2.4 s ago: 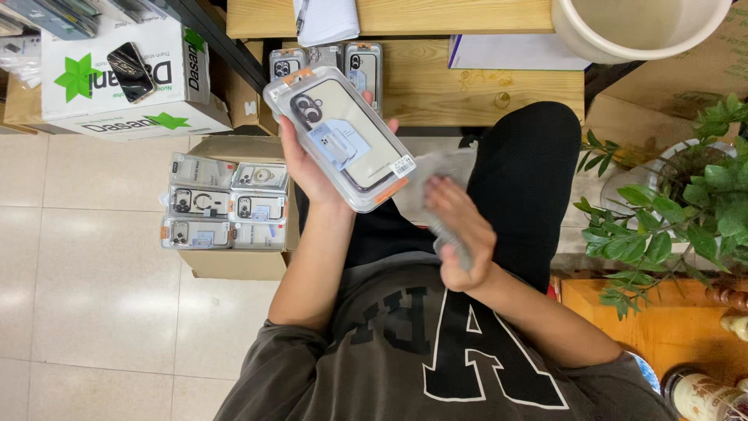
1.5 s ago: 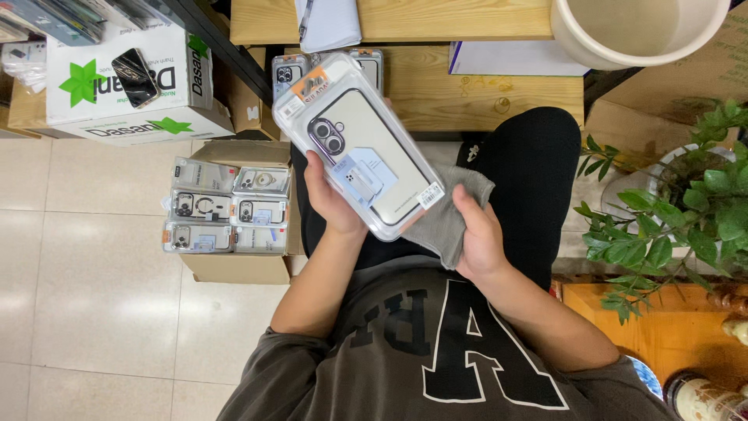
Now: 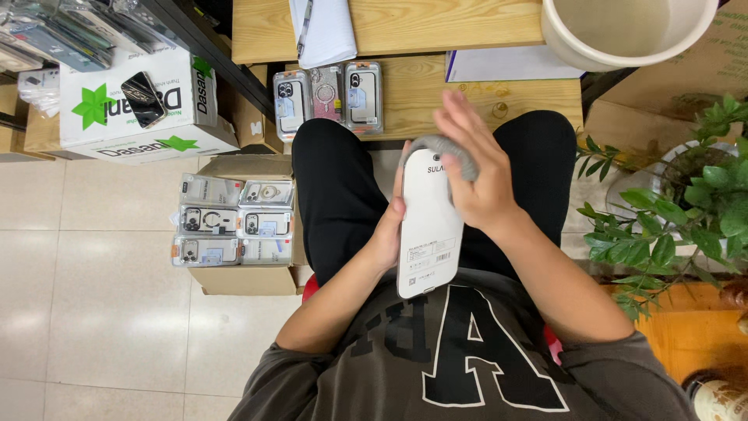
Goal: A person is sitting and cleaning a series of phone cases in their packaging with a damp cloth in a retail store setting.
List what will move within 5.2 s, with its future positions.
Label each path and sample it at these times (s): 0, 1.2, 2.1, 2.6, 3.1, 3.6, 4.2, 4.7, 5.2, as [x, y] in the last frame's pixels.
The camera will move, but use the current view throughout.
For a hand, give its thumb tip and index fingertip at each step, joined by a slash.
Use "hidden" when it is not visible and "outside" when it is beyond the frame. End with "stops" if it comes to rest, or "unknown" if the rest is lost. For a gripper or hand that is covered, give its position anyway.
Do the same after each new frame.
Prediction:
clear phone case in Sulada package: [430, 220] [424, 211] [392, 185] [401, 185] [410, 191] [421, 192] [399, 174] [413, 193] [423, 213]
grey cleaning cloth: [446, 152] [467, 146] [397, 189] [405, 193] [415, 198] [418, 198] [409, 221] [481, 181] [427, 153]
left hand: [402, 205]/[410, 151] [394, 162]/[436, 186] [351, 167]/[388, 152] [355, 167]/[394, 152] [363, 169]/[405, 158] [376, 158]/[411, 166] [356, 141]/[403, 142] [385, 165]/[424, 157] [392, 169]/[431, 182]
right hand: [447, 159]/[434, 117] [471, 146]/[450, 115] unknown

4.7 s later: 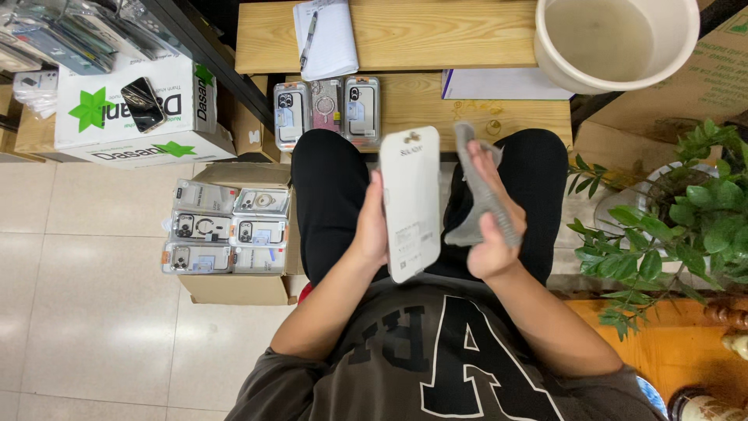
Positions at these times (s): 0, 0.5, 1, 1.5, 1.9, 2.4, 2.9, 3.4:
clear phone case in Sulada package: [411, 203] [421, 223] [415, 207] [400, 189] [358, 158] [415, 208] [401, 192] [367, 171]
grey cleaning cloth: [479, 193] [427, 164] [486, 162] [430, 182] [422, 225] [467, 157] [405, 204] [399, 228]
left hand: [385, 175]/[423, 169] [392, 180]/[430, 193] [384, 168]/[435, 185] [360, 149]/[405, 159] [310, 131]/[356, 126] [389, 168]/[421, 170] [362, 153]/[391, 174] [330, 136]/[366, 135]
right hand: [491, 217]/[477, 168] [425, 197]/[416, 152] [501, 169]/[486, 135] [419, 226]/[413, 182] [427, 263]/[408, 228] [469, 216]/[454, 144] [381, 267]/[361, 219] [401, 282]/[375, 252]

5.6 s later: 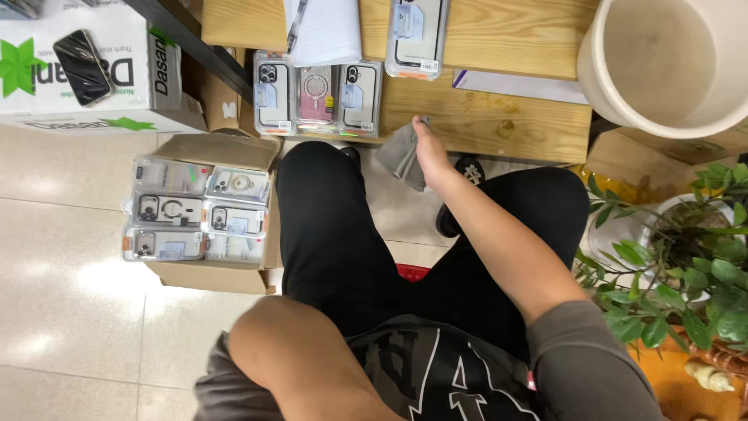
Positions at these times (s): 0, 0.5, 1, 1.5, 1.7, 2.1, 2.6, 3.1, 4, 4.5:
clear phone case in Sulada package: [359, 98] [359, 98] [359, 98] [359, 98] [447, 63] [443, 120] [416, 6] [424, 56] [453, 101] [441, 62]
grey cleaning cloth: [402, 156] [425, 121] [438, 115] [441, 113] [438, 121] [462, 184] [456, 130] [516, 102] [477, 61] [425, 112]
right hand: [419, 118]/[404, 136] [443, 85]/[419, 96] [475, 77]/[450, 85] [474, 84]/[457, 83] [461, 89]/[452, 103] [476, 144]/[463, 161] [476, 82]/[459, 91] [569, 65]/[542, 86] [449, 126]/[474, 40] [394, 166]/[397, 107]

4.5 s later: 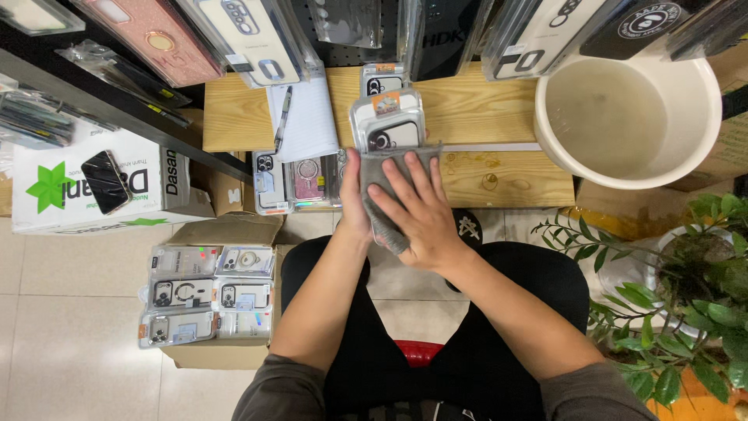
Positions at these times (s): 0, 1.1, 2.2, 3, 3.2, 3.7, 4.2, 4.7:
clear phone case in Sulada package: [393, 161] [413, 190] [365, 154] [417, 172] [415, 175] [379, 165] [361, 156] [423, 183]
grey cleaning cloth: [395, 193] [429, 159] [426, 206] [438, 177] [433, 184] [414, 217] [437, 213] [447, 162]
left hand: [352, 153]/[404, 137] [399, 172]/[419, 138] [350, 148]/[336, 105] [419, 181]/[390, 133] [410, 178]/[384, 133] [363, 148]/[354, 129] [344, 141]/[336, 124] [429, 183]/[394, 138]
right hand: [374, 242]/[368, 193] [417, 217]/[409, 161] [458, 195]/[459, 190] [450, 201]/[427, 163] [444, 203]/[418, 173] [418, 229]/[395, 216] [466, 197]/[461, 193] [473, 197]/[468, 137]

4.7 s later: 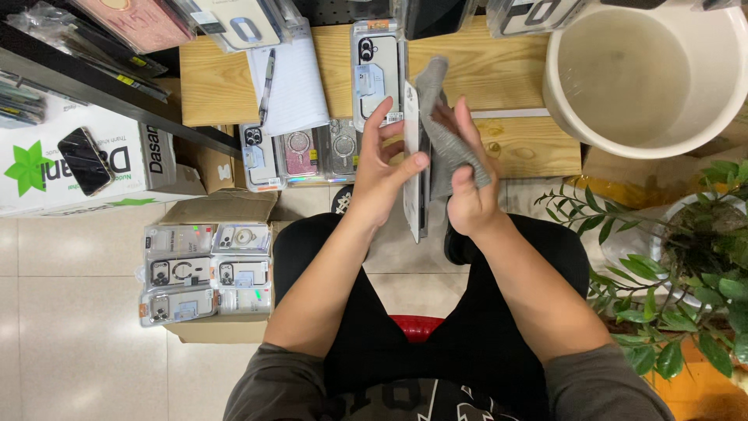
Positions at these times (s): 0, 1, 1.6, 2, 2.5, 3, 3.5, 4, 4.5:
clear phone case in Sulada package: [416, 161] [347, 133] [365, 149] [358, 151] [373, 154] [349, 131] [359, 137] [386, 147] [409, 160]
grey cleaning cloth: [444, 134] [392, 196] [381, 189] [403, 188] [406, 189] [458, 171] [424, 197] [454, 173] [485, 161]
left hand: [425, 159]/[386, 108] [329, 114]/[343, 112] [316, 123]/[380, 109] [307, 122]/[375, 107] [319, 126]/[389, 114] [287, 122]/[356, 80] [301, 134]/[383, 92] [343, 150]/[394, 136] [370, 159]/[413, 150]
right hand: [473, 174]/[468, 105] [428, 218]/[392, 196] [389, 257]/[357, 219] [421, 232]/[392, 211] [416, 239]/[386, 219] [498, 175]/[493, 157] [438, 239]/[414, 193] [475, 202]/[439, 154] [513, 160]/[468, 118]

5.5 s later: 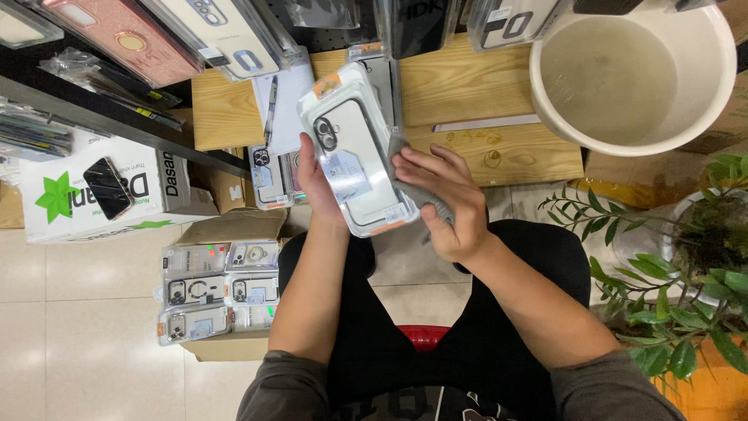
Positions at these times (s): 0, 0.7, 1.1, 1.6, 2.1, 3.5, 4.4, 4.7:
clear phone case in Sulada package: [358, 151] [321, 135] [409, 165] [425, 180] [429, 190] [401, 225] [388, 200] [395, 219]
grey cleaning cloth: [415, 185] [440, 178] [445, 191] [457, 198] [464, 192] [434, 154] [488, 153] [440, 151]
left hand: [306, 140]/[348, 117] [298, 162]/[314, 96] [429, 217]/[405, 123] [443, 236]/[410, 125] [438, 251]/[417, 135] [384, 184]/[452, 207] [354, 161]/[429, 180] [377, 166]/[445, 197]
right hand: [428, 217]/[397, 177] [460, 141]/[445, 143] [455, 238]/[426, 193] [466, 219]/[439, 188] [479, 191]/[445, 177] [462, 189]/[420, 168] [527, 141]/[481, 128] [467, 167]/[416, 147]

